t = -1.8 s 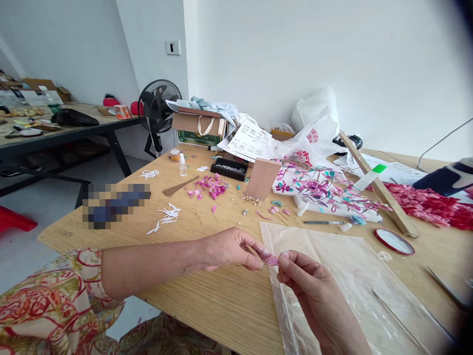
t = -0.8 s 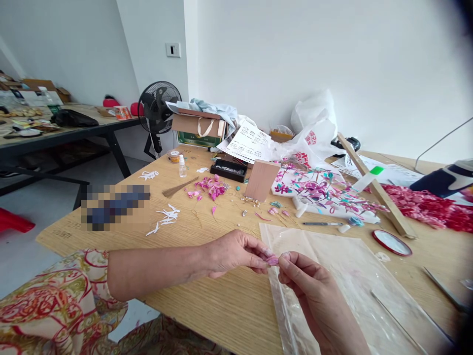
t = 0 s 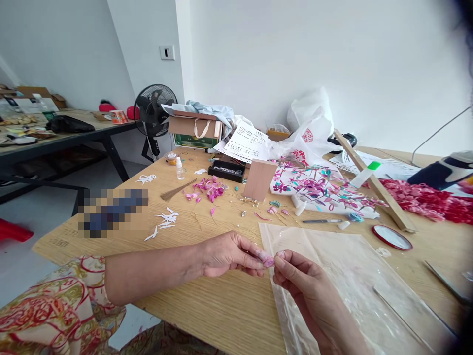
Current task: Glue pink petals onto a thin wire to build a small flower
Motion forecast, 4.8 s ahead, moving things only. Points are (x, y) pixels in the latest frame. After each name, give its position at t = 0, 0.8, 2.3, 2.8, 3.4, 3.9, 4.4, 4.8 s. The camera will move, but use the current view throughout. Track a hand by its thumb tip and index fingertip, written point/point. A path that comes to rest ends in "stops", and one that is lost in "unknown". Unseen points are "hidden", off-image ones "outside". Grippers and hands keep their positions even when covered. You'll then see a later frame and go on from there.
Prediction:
pink petal flower on thin wire: (269, 262) (267, 259) (268, 256) (273, 255) (278, 255) (281, 255) (279, 258) (279, 262)
left hand: (268, 271)/(272, 264) (266, 267)/(270, 260) (271, 263)/(272, 259) (266, 266)/(271, 257) (261, 255)/(264, 254) (262, 255)/(262, 257) (269, 261)/(269, 263) (268, 266)/(274, 263)
right hand: (276, 257)/(278, 269) (275, 254)/(274, 268) (273, 247)/(276, 262) (278, 249)/(278, 264) (283, 250)/(285, 265) (287, 254)/(286, 263) (286, 257)/(284, 268) (285, 260)/(285, 273)

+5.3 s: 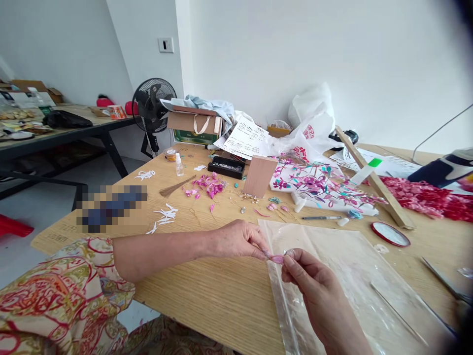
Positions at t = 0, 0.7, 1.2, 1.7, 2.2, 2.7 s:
left hand: (268, 263)/(275, 262) (271, 262)/(280, 262) (281, 264)/(286, 263) (283, 267)/(282, 266) (282, 265)/(281, 265) (281, 269)/(283, 267)
right hand: (282, 255)/(282, 268) (286, 255)/(286, 269) (289, 256)/(286, 268) (287, 259)/(285, 274) (293, 258)/(284, 260) (286, 259)/(284, 272)

